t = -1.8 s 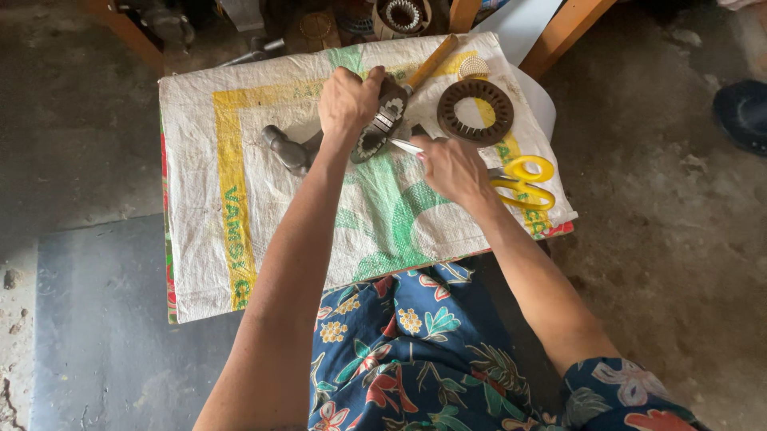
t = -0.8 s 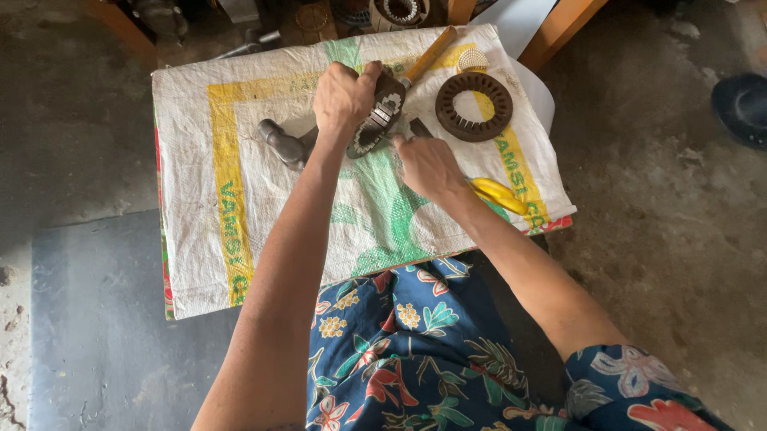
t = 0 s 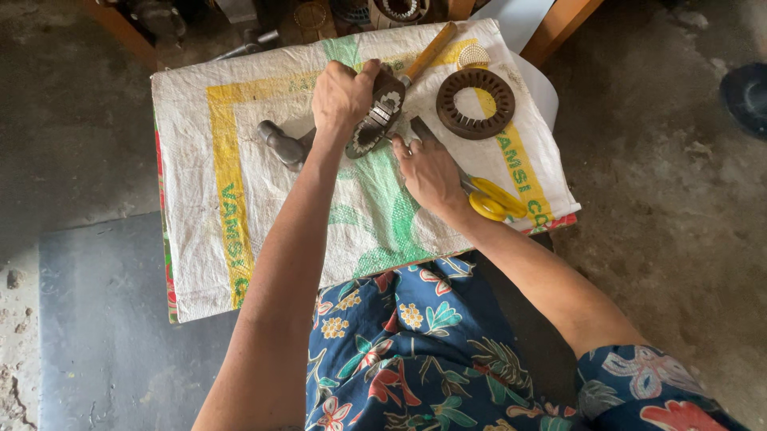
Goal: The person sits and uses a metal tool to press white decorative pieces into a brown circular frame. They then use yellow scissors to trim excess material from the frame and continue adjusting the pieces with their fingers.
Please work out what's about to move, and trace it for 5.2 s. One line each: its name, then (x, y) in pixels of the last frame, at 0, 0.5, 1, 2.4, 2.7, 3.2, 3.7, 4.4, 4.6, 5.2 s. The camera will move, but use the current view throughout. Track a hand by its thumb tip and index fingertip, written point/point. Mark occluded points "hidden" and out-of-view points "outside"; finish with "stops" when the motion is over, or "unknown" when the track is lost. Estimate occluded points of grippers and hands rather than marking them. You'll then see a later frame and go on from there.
brown stator ring with white slot inserts: (375, 113) (376, 112) (377, 113) (366, 121) (378, 121) (385, 128) (372, 127) stops
yellow-handled scissors: (470, 187) (474, 185) (473, 188) (489, 191) (485, 177) (486, 177) (483, 178) (469, 192) (464, 193) (459, 188)
left hand: (372, 60)/(355, 88) (370, 63)/(359, 93) (373, 63)/(350, 87) (395, 95)/(373, 85) (392, 96)/(391, 97) (416, 86)/(402, 79) (382, 105)/(408, 57) (406, 92)/(400, 80) (402, 88)/(394, 83) (406, 93)/(388, 78)
right hand: (407, 162)/(398, 135) (432, 160)/(407, 135) (425, 167)/(404, 140) (441, 147)/(432, 126) (439, 132)/(436, 130) (434, 134)/(435, 120) (439, 139)/(435, 123) (411, 164)/(400, 147) (408, 164)/(396, 145) (405, 157)/(396, 145)

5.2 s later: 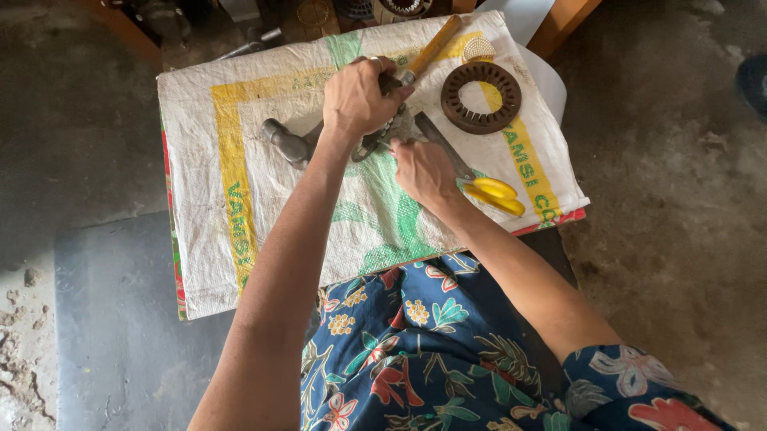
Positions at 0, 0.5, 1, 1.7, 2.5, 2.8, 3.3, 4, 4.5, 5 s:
brown stator ring with white slot inserts: (380, 126) (380, 126) (381, 124) (382, 125) (381, 104) (379, 101) (387, 119) (383, 113) stops
yellow-handled scissors: (463, 184) (466, 184) (465, 184) (467, 189) (479, 157) (475, 148) stops
left hand: (407, 90)/(388, 75) (398, 87)/(390, 73) (401, 86)/(390, 74) (401, 86)/(390, 69) (393, 77)/(373, 62) (401, 81)/(390, 73) (408, 71)/(362, 91) (410, 67)/(370, 95) (407, 67)/(363, 89) (396, 52)/(360, 89)
right hand: (408, 155)/(399, 143) (408, 160)/(404, 155) (405, 155)/(407, 158) (407, 160)/(408, 161) (432, 121)/(434, 115) (400, 148)/(400, 130) (418, 140)/(421, 115) (365, 143)/(417, 69) (366, 137)/(416, 74) (381, 138)/(436, 91)

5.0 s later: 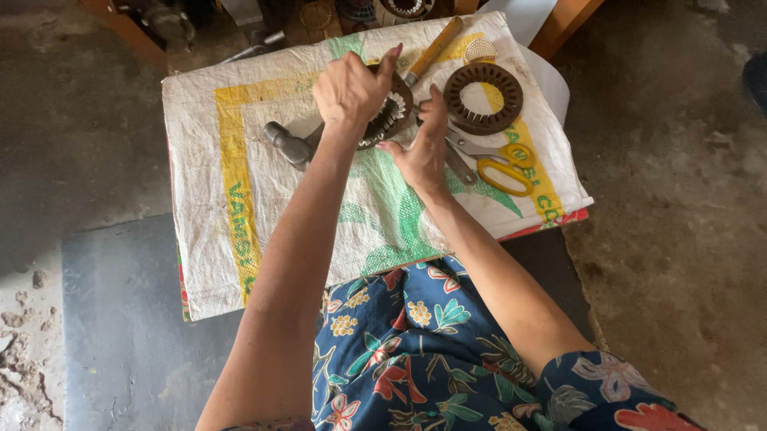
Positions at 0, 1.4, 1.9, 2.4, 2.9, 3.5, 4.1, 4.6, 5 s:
right hand: (380, 140)/(434, 93) (380, 138)/(383, 138) (388, 135)/(389, 136) stops

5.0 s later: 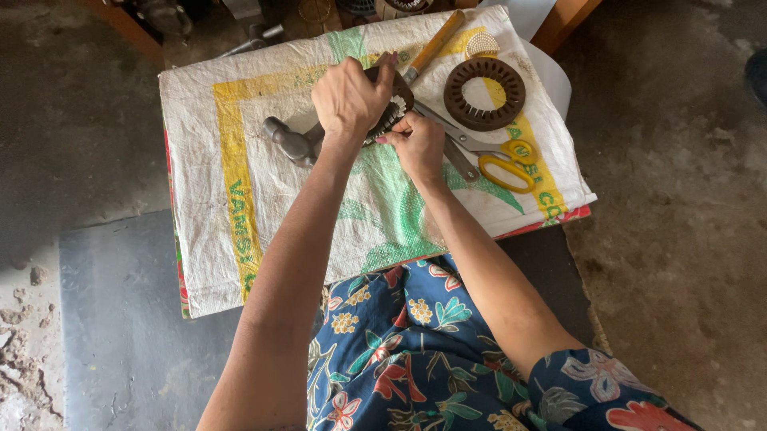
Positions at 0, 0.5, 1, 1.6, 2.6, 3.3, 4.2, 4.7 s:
brown stator ring with white slot inserts: (387, 107) (388, 106) (388, 107) (371, 108) (370, 109) (381, 102) stops
left hand: (395, 60)/(356, 94) (395, 62)/(357, 95) (399, 61)/(361, 94) (341, 66)/(336, 84) (317, 104)/(318, 89) (346, 110)/(348, 95) (356, 118)/(344, 112) (355, 118)/(346, 108)
right hand: (381, 132)/(393, 136) (383, 131)/(393, 136) (385, 133)/(396, 138) (420, 116)/(413, 111) (416, 137)/(405, 134) (413, 143)/(403, 131) (412, 135)/(400, 129) (411, 136)/(399, 130)

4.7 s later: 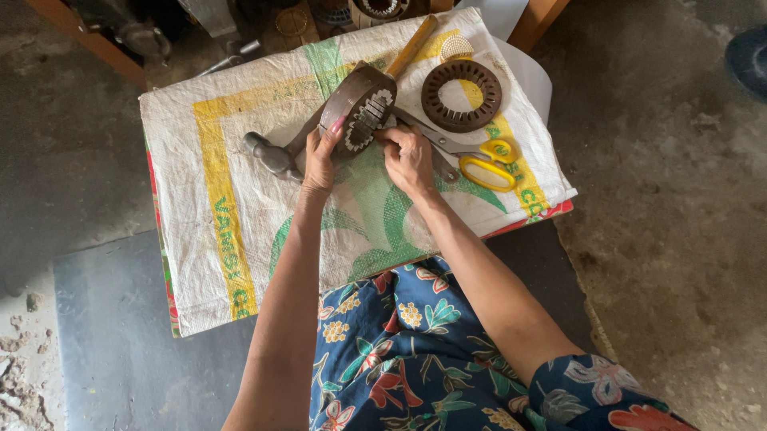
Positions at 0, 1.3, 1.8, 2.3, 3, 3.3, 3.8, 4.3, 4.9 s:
left hand: (335, 128)/(327, 119) (338, 128)/(338, 118) (335, 128)/(329, 121) (335, 129)/(330, 121) (369, 138)/(356, 124) (365, 151)/(347, 129) (342, 79)/(328, 114) (362, 64)/(337, 102) (357, 157)/(348, 157)
right hand: (393, 143)/(380, 137) (389, 145)/(381, 139) (384, 136)/(385, 135) (391, 145)/(387, 133) (424, 119)/(420, 109) (423, 118)/(422, 107) (422, 125)/(420, 106) (434, 115)/(431, 106) (432, 153)/(432, 123)

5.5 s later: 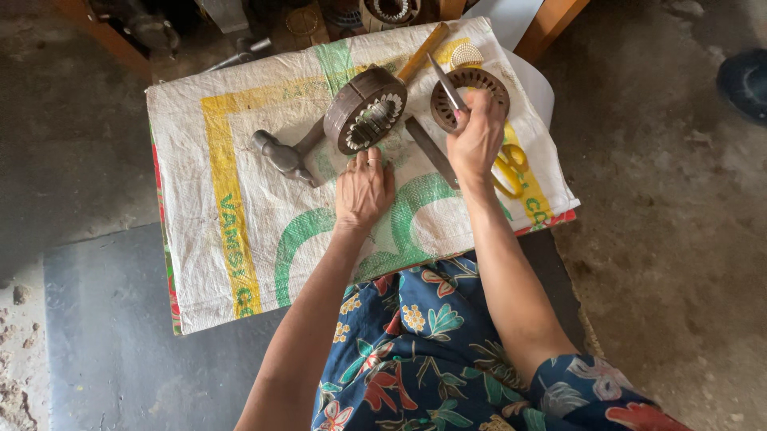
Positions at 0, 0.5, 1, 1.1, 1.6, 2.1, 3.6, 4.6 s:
flat dark metal blade: (431, 152) (424, 141) (433, 136) (449, 131) (438, 139) (432, 157) (471, 174) (471, 174)
small white insulation strip: hidden hidden (415, 134) (415, 134) (415, 134) hidden (400, 158) (391, 158)
right hand: (460, 113)/(469, 99) (433, 161)/(435, 141) (436, 140)/(447, 131) (449, 141)/(460, 132) (424, 138)/(434, 124) (422, 139)/(418, 126) (404, 156)/(396, 145) (399, 155)/(400, 154)

